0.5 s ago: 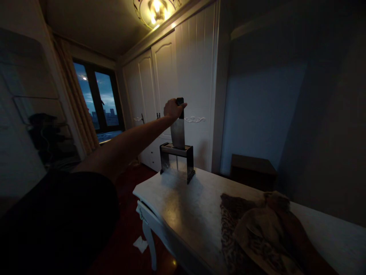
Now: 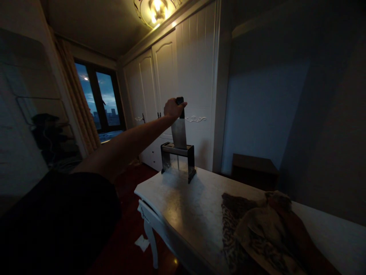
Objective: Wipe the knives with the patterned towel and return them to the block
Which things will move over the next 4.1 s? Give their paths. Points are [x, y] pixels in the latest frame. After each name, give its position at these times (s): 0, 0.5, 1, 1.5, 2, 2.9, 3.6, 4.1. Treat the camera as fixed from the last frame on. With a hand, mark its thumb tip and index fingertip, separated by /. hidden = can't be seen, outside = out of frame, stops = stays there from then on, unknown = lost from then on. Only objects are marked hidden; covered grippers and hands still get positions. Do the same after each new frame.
cleaver with black handle: [180, 127] [179, 127] [180, 126] [180, 127] [180, 128] [182, 147] [183, 157] [182, 157]
left hand: [186, 103]/[181, 104] [186, 102]/[181, 105] [186, 102]/[182, 104] [186, 103]/[181, 104] [186, 105]/[181, 106] [187, 127]/[183, 128] [188, 136]/[183, 137] [188, 136]/[183, 137]

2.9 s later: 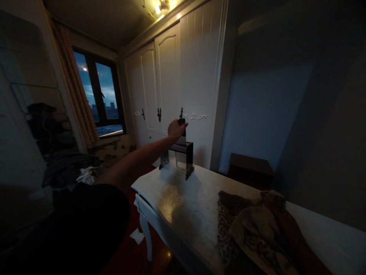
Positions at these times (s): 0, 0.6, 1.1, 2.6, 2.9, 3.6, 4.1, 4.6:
cleaver with black handle: [181, 144] [182, 153] stops
honing steel with black handle: [176, 149] [176, 149] [176, 149] [176, 149] [174, 141] [175, 124] [174, 104] [198, 109]
left hand: [188, 123]/[183, 124] [187, 133]/[183, 133] [187, 133]/[182, 134] [178, 137]/[176, 137] [178, 135]/[176, 135] [176, 117]/[175, 117] [175, 99]/[173, 99] [193, 102]/[191, 103]

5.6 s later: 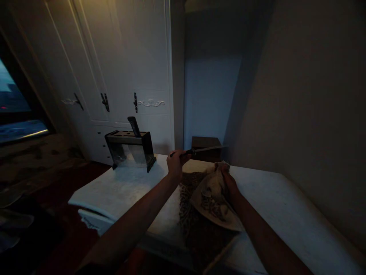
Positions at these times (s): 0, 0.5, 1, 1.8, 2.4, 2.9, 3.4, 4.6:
honing steel with black handle: [199, 150] [208, 170] [216, 169] [218, 169] [217, 173] [222, 172] [222, 174] [214, 173]
left hand: [184, 152]/[181, 152] [202, 178]/[196, 173] [202, 177]/[201, 177] [200, 175]/[202, 176] [202, 181]/[201, 180] [201, 179]/[205, 177] [202, 176]/[206, 180] [197, 173]/[200, 172]
right hand: [222, 165]/[215, 171] [228, 164]/[216, 170] [219, 168]/[217, 171] [216, 178]/[217, 172] [213, 175]/[216, 170] [209, 177]/[213, 167] [210, 177]/[212, 166] [224, 168]/[224, 171]

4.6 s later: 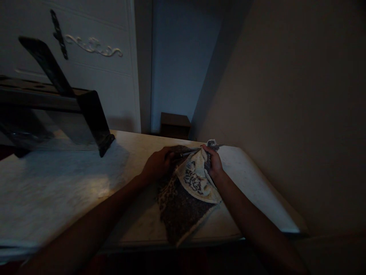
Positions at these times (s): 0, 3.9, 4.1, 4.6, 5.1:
honing steel with black handle: [190, 152] [186, 154] [186, 153] [192, 149] [196, 147]
brown and cream patterned towel: [188, 191] [190, 182] [188, 183] [187, 192] [186, 194]
left hand: [173, 154]/[176, 152] [171, 158]/[175, 159] [173, 159]/[176, 158] [177, 163]/[178, 155] [175, 159]/[178, 153]
right hand: [202, 146]/[201, 149] [206, 145]/[205, 146] [202, 146]/[201, 147] [193, 154]/[193, 150] [188, 160]/[188, 153]

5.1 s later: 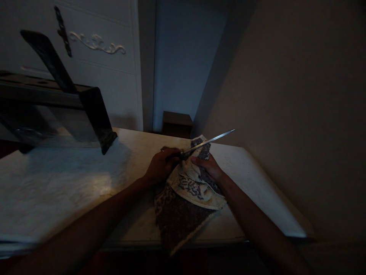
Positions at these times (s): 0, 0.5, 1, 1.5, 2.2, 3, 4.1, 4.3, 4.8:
honing steel with black handle: [199, 146] [202, 148] [201, 149] [200, 151] [202, 153] [205, 159] [210, 160] [210, 157] [215, 165]
brown and cream patterned towel: [188, 194] [188, 197] [188, 197] [188, 198] [188, 198] [190, 203] stops
left hand: [178, 158]/[181, 152] [177, 157]/[184, 154] [177, 159]/[180, 154] [177, 160]/[181, 154] [176, 159]/[179, 155] [177, 162]/[182, 158] [180, 164]/[183, 160] [181, 164]/[183, 159] [183, 168]/[186, 165]
right hand: [191, 159]/[191, 152] [192, 161]/[191, 148] [192, 158]/[193, 148] [192, 159]/[192, 153] [190, 160]/[192, 154] [190, 165]/[186, 152] [191, 166]/[187, 157] [193, 163]/[189, 155] [196, 156]/[189, 150]

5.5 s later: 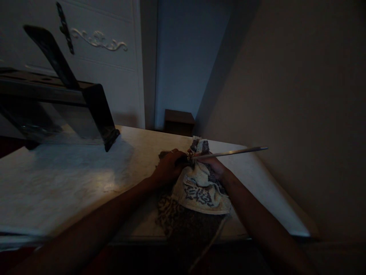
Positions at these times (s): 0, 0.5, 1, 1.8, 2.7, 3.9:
honing steel with black handle: [215, 155] [192, 123] [187, 118] [187, 120] [203, 127] [218, 131]
left hand: [187, 164]/[188, 159] [188, 155]/[188, 149] [191, 155]/[190, 146] [187, 160]/[189, 157] [186, 153]/[186, 152] [194, 164]/[190, 161]
right hand: [195, 160]/[192, 155] [210, 138]/[194, 145] [200, 150]/[199, 152] [191, 164]/[188, 151] [192, 153]/[194, 149] [193, 152]/[197, 156]

